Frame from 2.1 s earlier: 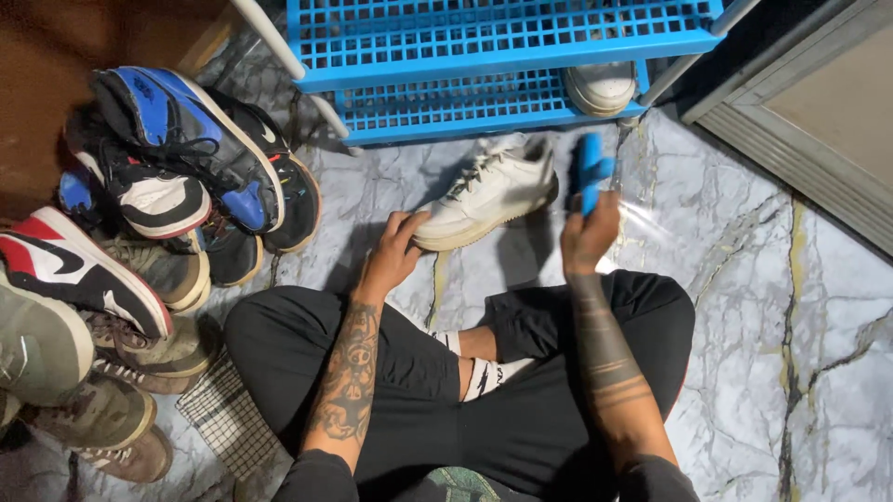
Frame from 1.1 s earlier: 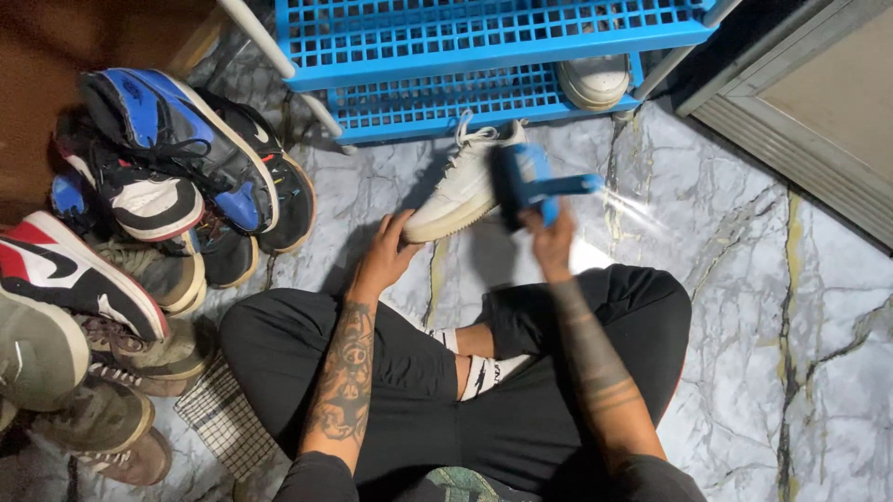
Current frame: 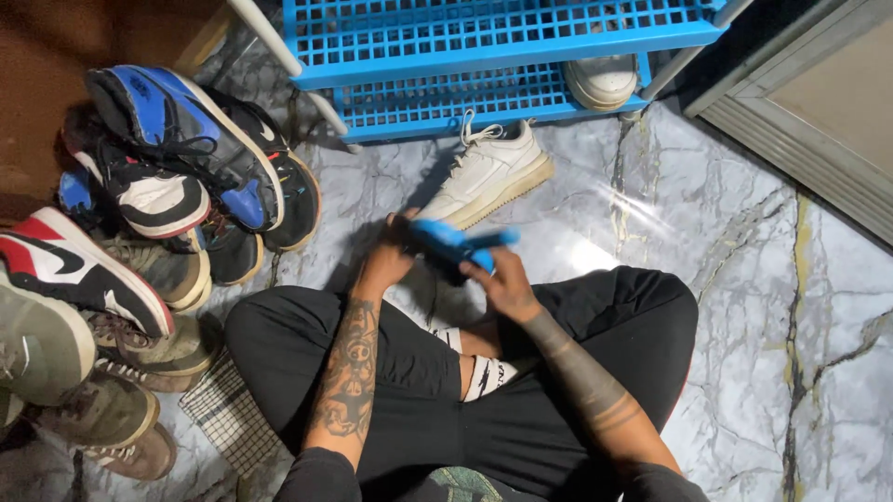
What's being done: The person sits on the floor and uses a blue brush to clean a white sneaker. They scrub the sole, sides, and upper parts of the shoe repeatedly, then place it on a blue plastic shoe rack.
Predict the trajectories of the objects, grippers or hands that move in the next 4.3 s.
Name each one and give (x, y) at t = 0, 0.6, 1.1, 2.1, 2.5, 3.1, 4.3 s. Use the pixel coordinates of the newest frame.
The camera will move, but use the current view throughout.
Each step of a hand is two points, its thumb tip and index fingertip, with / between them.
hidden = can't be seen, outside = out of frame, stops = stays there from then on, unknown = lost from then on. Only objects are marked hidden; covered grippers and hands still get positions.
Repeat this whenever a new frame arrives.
white sneaker: (486, 177) (492, 179) (507, 203) (520, 222) (528, 219) (499, 235) (477, 219)
blue brush with black bristles: (452, 247) (489, 215) (480, 235) (575, 209) (664, 207) (611, 194) (486, 222)
left hand: (421, 242)/(412, 212) (423, 245)/(431, 217) (440, 254)/(464, 246) (506, 279)/(503, 275) (496, 183)/(530, 167) (461, 238)/(463, 224) (431, 252)/(426, 248)
right hand: (479, 256)/(485, 253) (517, 245)/(521, 250) (522, 256)/(526, 242) (572, 230)/(588, 241) (659, 218)/(666, 238) (600, 226)/(613, 219) (497, 252)/(501, 248)

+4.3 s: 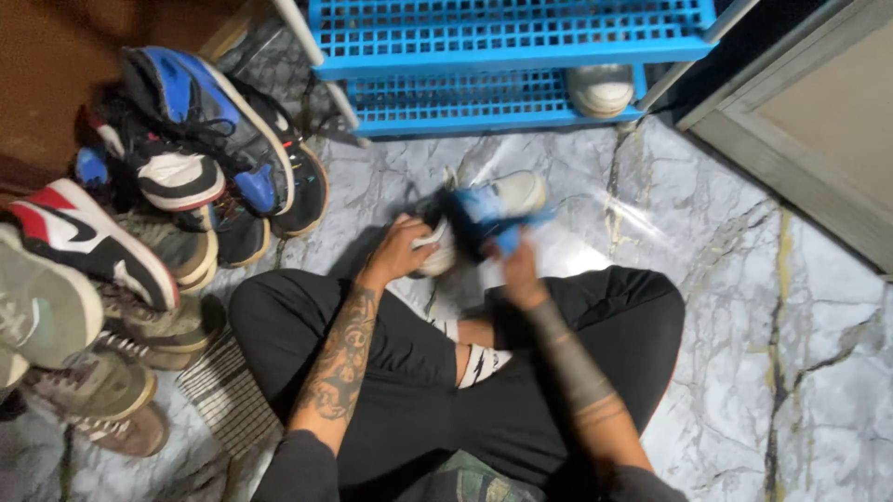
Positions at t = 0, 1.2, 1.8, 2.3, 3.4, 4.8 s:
blue brush with black bristles: (486, 220) (451, 256) (488, 223) (562, 207) (521, 227) (603, 194)
left hand: (433, 245)/(428, 242) (422, 237)/(424, 224) (430, 246)/(434, 239) (432, 240)/(436, 231) (452, 256)/(446, 229) (425, 219)/(431, 233)
right hand: (496, 248)/(499, 245) (479, 278)/(479, 269) (494, 252)/(495, 248) (543, 241)/(543, 238) (526, 242)/(537, 252) (580, 210)/(589, 222)

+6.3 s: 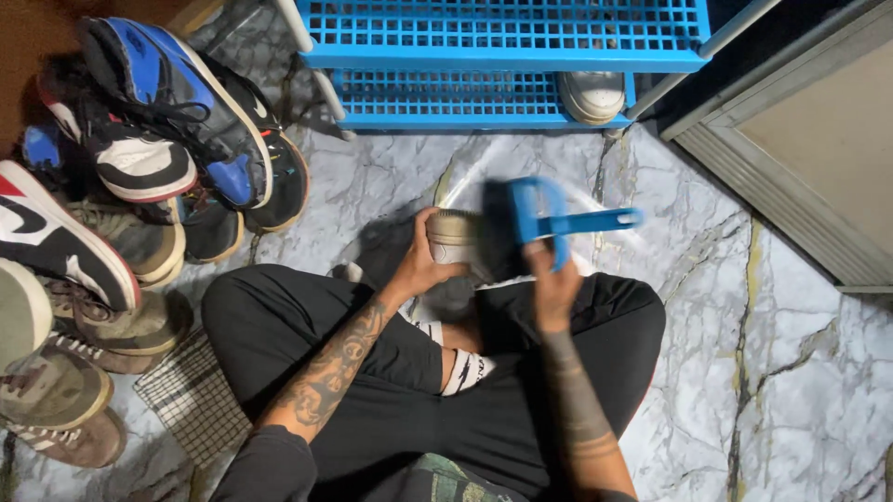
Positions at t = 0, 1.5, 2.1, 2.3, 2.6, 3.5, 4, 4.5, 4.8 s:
white sneaker: (453, 237) (458, 214) (459, 220) (471, 215) (461, 216) (471, 211) (447, 229) (457, 223) (453, 215)
blue brush with black bristles: (536, 226) (591, 208) (545, 198) (455, 225) (575, 201) (458, 241) (504, 222) (535, 214) (500, 230)
left hand: (467, 269)/(443, 217) (432, 241)/(392, 190) (441, 242)/(392, 190) (446, 239)/(398, 187) (449, 247)/(393, 189) (438, 257)/(394, 192) (413, 228)/(390, 211) (408, 222)/(394, 215) (434, 249)/(401, 207)
right hand: (534, 245)/(544, 256) (572, 223)/(578, 232) (534, 230)/(537, 232) (477, 255)/(481, 259) (555, 222)/(559, 225) (490, 247)/(486, 245) (517, 240)/(523, 242) (536, 238)/(540, 236) (517, 242)/(523, 243)

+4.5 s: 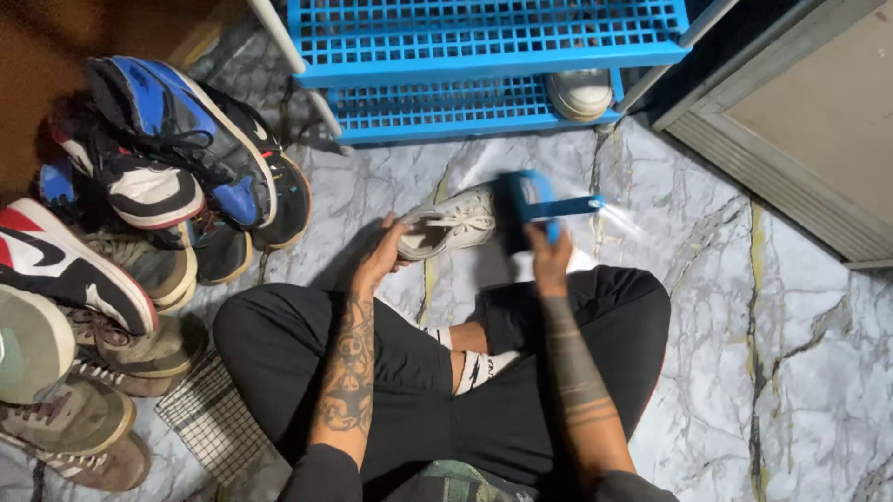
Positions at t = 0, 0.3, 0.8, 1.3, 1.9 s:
white sneaker: (458, 223) (452, 215) (466, 200) (445, 209) (468, 209)
blue brush with black bristles: (533, 209) (499, 227) (477, 230) (547, 202) (509, 261)
left hand: (409, 225)/(395, 220) (435, 248)/(401, 210) (426, 238)/(406, 224) (418, 213)/(395, 205) (419, 207)/(404, 179)
right hand: (535, 233)/(540, 231) (517, 238)/(523, 238) (503, 242)/(509, 240) (544, 217)/(548, 219) (566, 189)/(553, 190)

